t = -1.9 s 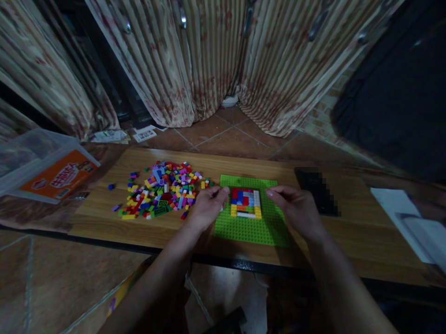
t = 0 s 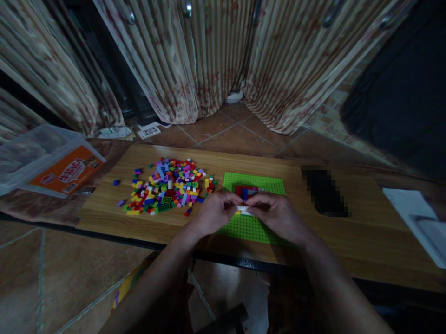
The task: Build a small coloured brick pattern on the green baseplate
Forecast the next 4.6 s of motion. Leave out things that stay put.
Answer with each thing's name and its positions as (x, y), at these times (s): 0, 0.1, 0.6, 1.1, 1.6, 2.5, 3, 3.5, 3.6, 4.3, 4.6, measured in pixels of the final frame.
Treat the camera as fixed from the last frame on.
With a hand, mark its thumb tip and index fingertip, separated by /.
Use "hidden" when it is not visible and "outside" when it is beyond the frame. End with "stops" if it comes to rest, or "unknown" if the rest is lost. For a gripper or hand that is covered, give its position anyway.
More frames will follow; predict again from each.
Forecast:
long white brick: (242, 208) (243, 206) (238, 202) (236, 202) (240, 208) (249, 214) stops
long white brick: (247, 213) (247, 213) (246, 212) (244, 214) (264, 194) (260, 192) (256, 193) (245, 205) (245, 206) (243, 212) (248, 212)
left hand: (236, 208)/(244, 206) (235, 207)/(242, 204) (232, 204)/(237, 201) (231, 204)/(238, 201) (233, 208)/(242, 208) (240, 214)/(243, 221) (238, 215)/(240, 224) (239, 217)/(244, 221) (240, 217)/(245, 217) (233, 217)/(241, 211) (240, 219)/(246, 211)
right hand: (250, 209)/(245, 208) (250, 210)/(247, 207) (245, 215)/(243, 217) (244, 215)/(243, 220) (262, 200)/(263, 198) (258, 197)/(258, 195) (255, 200)/(253, 195) (251, 204)/(242, 205) (251, 206)/(242, 208) (250, 210)/(239, 213) (258, 206)/(248, 204)

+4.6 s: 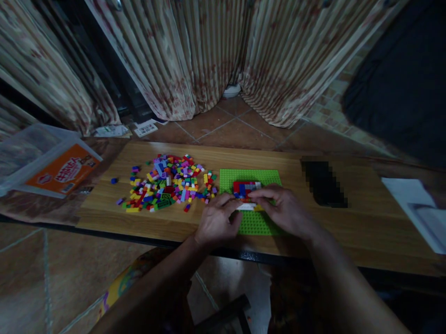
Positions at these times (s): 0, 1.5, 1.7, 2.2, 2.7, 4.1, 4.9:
small lilac brick: hidden hidden hidden hidden hidden (212, 192) (263, 196)
left hand: (240, 213)/(245, 204) (247, 210)/(251, 206) (247, 210)/(251, 206) (240, 211)/(244, 200) (247, 207)/(252, 203) (183, 163)/(184, 160) (208, 170)/(210, 167)
right hand: (257, 199)/(247, 198) (257, 201)/(265, 207) (258, 201)/(265, 206) (267, 188)/(267, 193) (263, 182)/(261, 179) (214, 194)/(211, 194) (263, 197)/(262, 195)

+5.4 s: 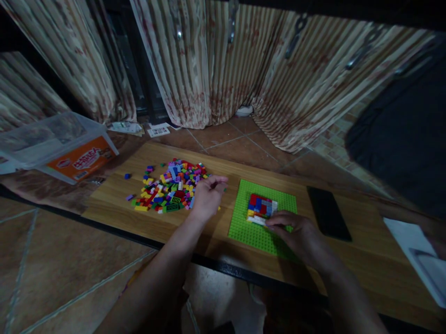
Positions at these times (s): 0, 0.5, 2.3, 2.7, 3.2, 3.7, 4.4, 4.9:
left hand: (226, 184)/(229, 182) (226, 185)/(230, 183) (221, 225)/(230, 219) (221, 233)/(234, 222) (223, 233)/(234, 221) (222, 237)/(239, 223) (251, 264)/(259, 255) (248, 248)/(258, 244)

